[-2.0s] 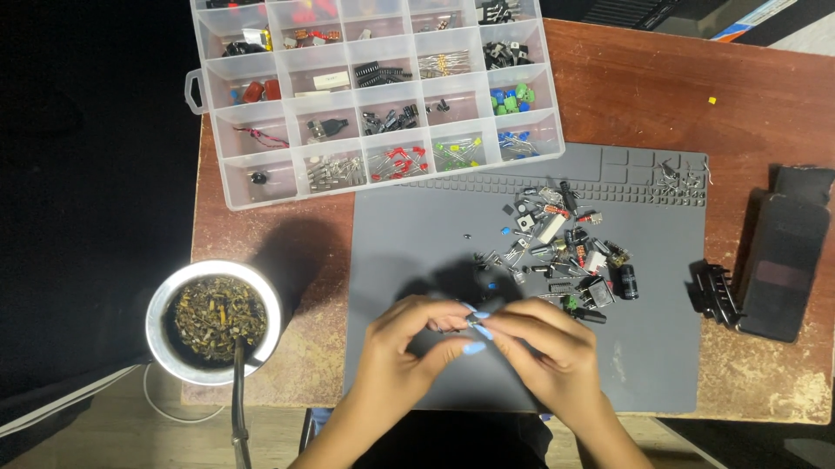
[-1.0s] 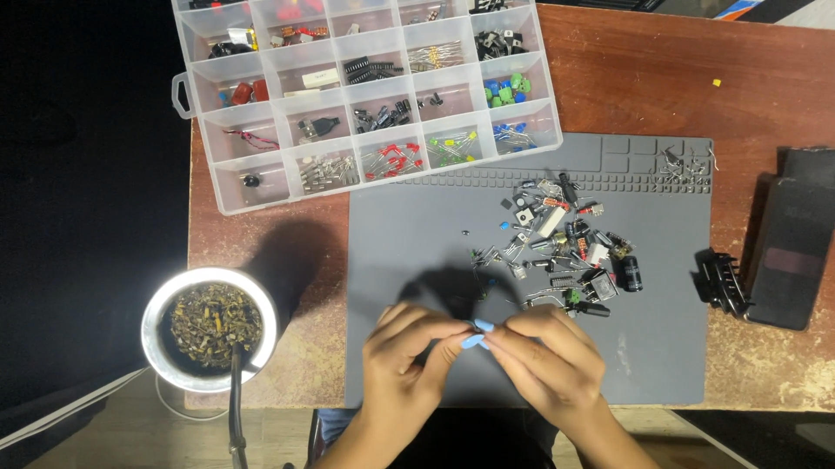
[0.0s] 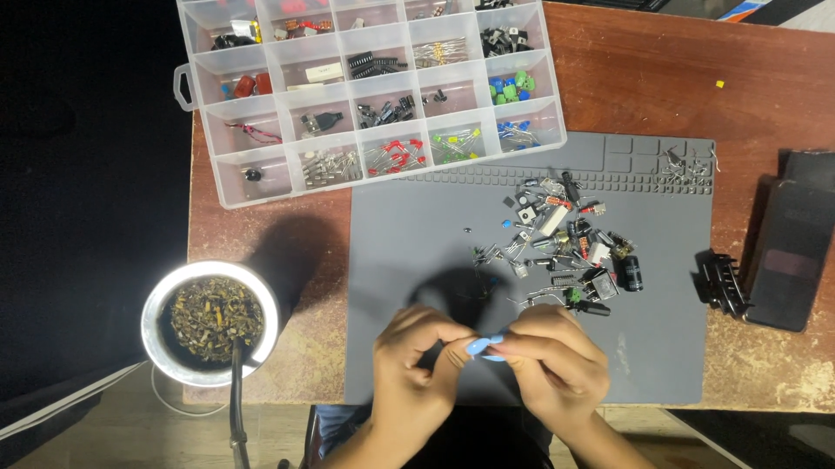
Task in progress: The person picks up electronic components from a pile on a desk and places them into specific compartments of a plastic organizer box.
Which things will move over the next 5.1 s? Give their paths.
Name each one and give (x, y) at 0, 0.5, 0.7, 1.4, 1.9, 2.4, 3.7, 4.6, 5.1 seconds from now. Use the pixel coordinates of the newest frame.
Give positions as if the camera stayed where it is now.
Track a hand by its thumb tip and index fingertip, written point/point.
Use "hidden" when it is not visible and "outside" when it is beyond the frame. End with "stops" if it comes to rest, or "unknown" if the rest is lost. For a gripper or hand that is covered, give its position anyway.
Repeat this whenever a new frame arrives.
small resistor with thin leads: (483, 348) (503, 350) (500, 360) (500, 366) (513, 363) (508, 376) (524, 385) (520, 383) (514, 378)
left hand: (473, 332)/(474, 349) (493, 374)/(479, 329) (486, 357)/(493, 356) (485, 351)/(495, 356) (462, 358)/(460, 348) (498, 377)/(506, 363) (498, 379)/(516, 379) (494, 374)/(508, 382) (517, 403)/(500, 355)
right hand: (502, 343)/(496, 343) (524, 345)/(517, 347) (516, 351)/(511, 353) (506, 363)/(498, 357) (542, 367)/(524, 360) (528, 381)/(521, 368) (547, 380)/(538, 377) (546, 380)/(535, 374) (550, 380)/(536, 370)

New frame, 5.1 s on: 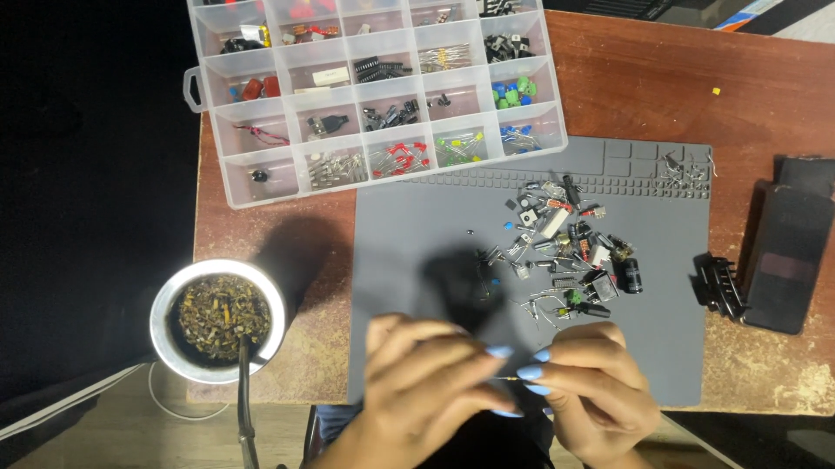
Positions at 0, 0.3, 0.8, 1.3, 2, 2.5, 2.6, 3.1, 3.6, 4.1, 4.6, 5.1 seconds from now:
small resistor with thin leads: (511, 378) (520, 382) (522, 391) (526, 392) (522, 379) (512, 375) (506, 372) (482, 205) (465, 92) hidden hidden hidden
left hand: (515, 402)/(498, 354) (512, 382)/(510, 381) (505, 386)/(517, 388) (512, 378)/(516, 386) (494, 400)/(471, 351) (502, 366)/(496, 366) (499, 360)/(492, 361) (464, 356)/(437, 318) (442, 331)/(437, 324) (433, 327)/(431, 324) (479, 337)/(470, 324) (474, 323)/(475, 323)
right hand: (547, 380)/(533, 370) (545, 380)/(536, 378) (531, 394)/(522, 381) (549, 389)/(533, 391) (558, 382)/(548, 378) (532, 383)/(528, 366) (524, 376)/(523, 357) (554, 268)/(546, 265) (491, 94)/(477, 76) (461, 70)/(446, 94) (551, 257)/(534, 260) (535, 333)/(529, 325)

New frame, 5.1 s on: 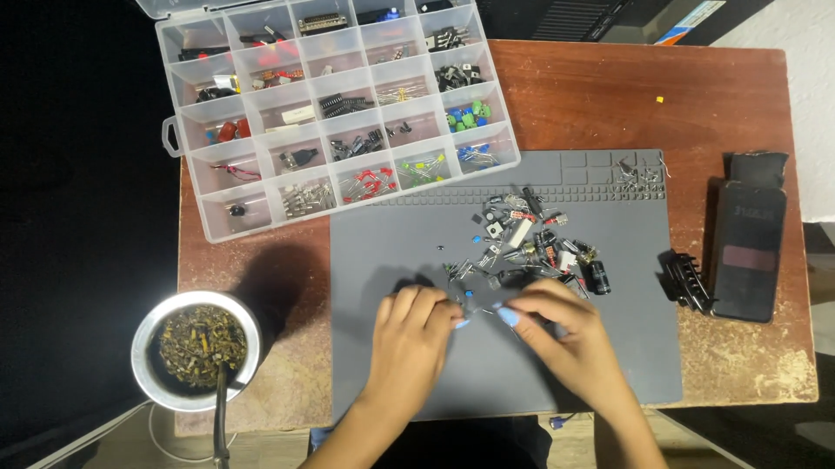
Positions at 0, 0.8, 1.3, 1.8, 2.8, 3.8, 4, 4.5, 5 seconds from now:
small resistor with thin leads: (485, 310) (492, 359) (497, 370) (502, 374) (482, 373) (489, 376) (497, 376) stops
left hand: (454, 315)/(454, 315) (486, 360)/(483, 349) (481, 365)/(490, 360) (470, 379)/(491, 372) (448, 372)/(468, 377) (482, 377)/(486, 361) (488, 374)/(490, 368) (466, 377)/(478, 374) (479, 383)/(489, 372)
right hand: (508, 318)/(503, 311) (513, 351)/(497, 352) (513, 370)/(507, 367) (521, 374)/(517, 365) (528, 403)/(542, 343) (519, 378)/(504, 371) (520, 376)/(511, 370) (527, 381)/(523, 372) (518, 377)/(507, 372)

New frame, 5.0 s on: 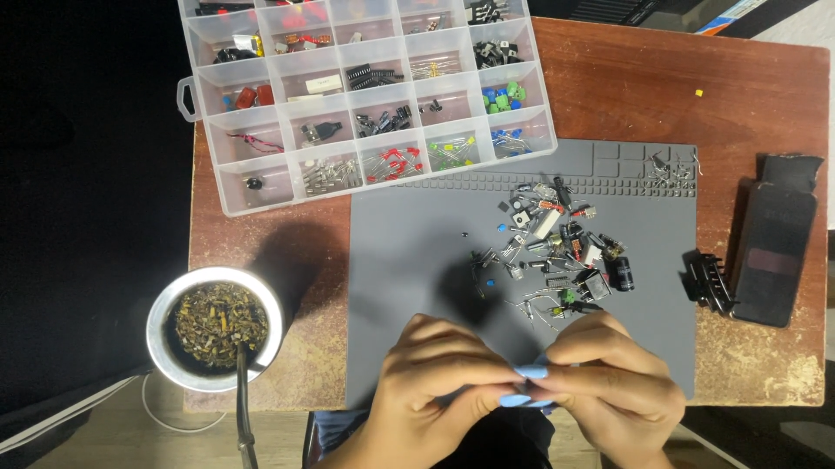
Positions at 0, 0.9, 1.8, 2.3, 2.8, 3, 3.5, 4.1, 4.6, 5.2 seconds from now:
small resistor with thin leads: (524, 386) (467, 356) (469, 353) (469, 346) (483, 344) (493, 348) (489, 366) (511, 378) (508, 372) (481, 373)
left hand: (511, 389)/(520, 376) (451, 336)/(466, 346) (450, 334)/(462, 342) (464, 337)/(465, 335) (477, 335)/(473, 332) (474, 349)/(481, 344) (500, 379)/(493, 352) (489, 376)/(499, 374) (497, 396)/(490, 353) (478, 367)/(473, 367)
right hand: (546, 381)/(535, 376) (515, 324)/(508, 316) (502, 346)/(496, 327) (503, 348)/(497, 329) (506, 356)/(499, 333) (504, 365)/(499, 340) (543, 373)/(527, 362) (533, 377)/(520, 372) (534, 374)/(526, 366) (496, 368)/(483, 362)

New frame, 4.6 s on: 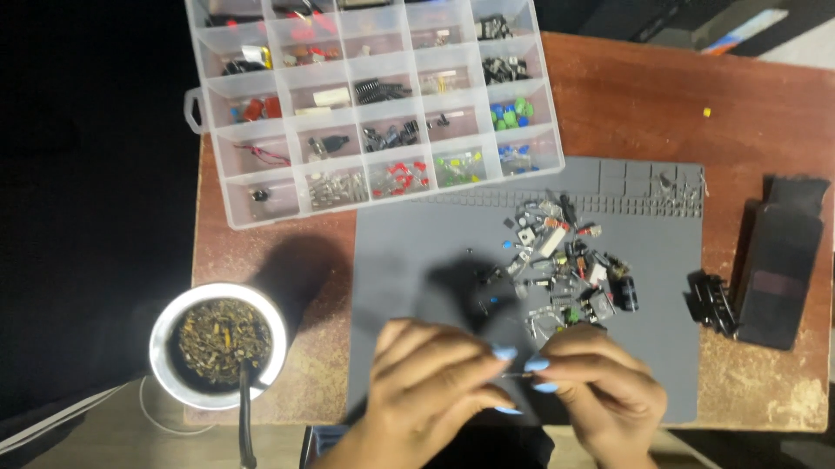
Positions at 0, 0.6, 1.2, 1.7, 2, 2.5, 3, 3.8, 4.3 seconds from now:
small resistor with thin leads: (519, 375) (494, 376) (446, 111) hidden hidden hidden hidden hidden hidden
small black transistor with metal legs: hidden hidden hidden hidden (474, 288) (468, 288) (473, 301) (496, 343) (501, 359)
left hand: (510, 398)/(504, 355) (493, 369)/(487, 369) (436, 326)/(428, 325) (435, 302)/(437, 299) (446, 301)/(462, 287) (450, 286)/(452, 288) (457, 305)/(458, 302) (480, 361)/(482, 336) (478, 358)/(485, 362)
right hand: (546, 378)/(538, 369) (508, 371)/(495, 365) (472, 109)/(467, 101) (550, 198)/(543, 184) (545, 307)/(532, 299) (520, 338)/(509, 331) (494, 349)/(495, 323) (506, 354)/(506, 354) (515, 363)/(506, 366)

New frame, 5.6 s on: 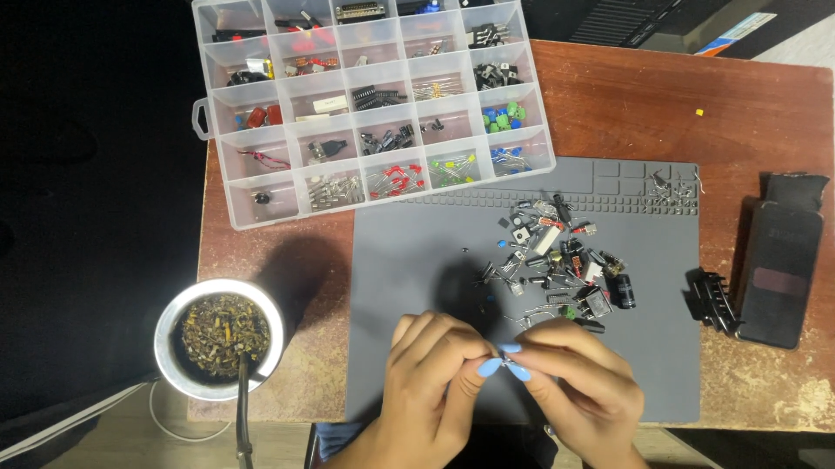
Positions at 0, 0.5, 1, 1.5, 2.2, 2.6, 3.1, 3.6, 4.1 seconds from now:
small black transistor with metal legs: (504, 358) (504, 363) (506, 375) (511, 378) (509, 376) (513, 380) stops
left hand: (483, 358)/(489, 361) (484, 362)/(492, 364) (472, 367)/(500, 373) (483, 371)/(500, 376) (481, 375)/(489, 379) (499, 377)/(494, 378) (485, 385)/(499, 386) (488, 381)/(501, 387) (486, 382)/(494, 387)
right hand: (520, 368)/(511, 349) (529, 372)/(515, 354) (529, 376)/(517, 366) (534, 375)/(518, 369) (535, 378)/(542, 355) (534, 377)/(541, 370) (534, 386)/(545, 388) (537, 393)/(551, 393) (524, 408)/(546, 386)

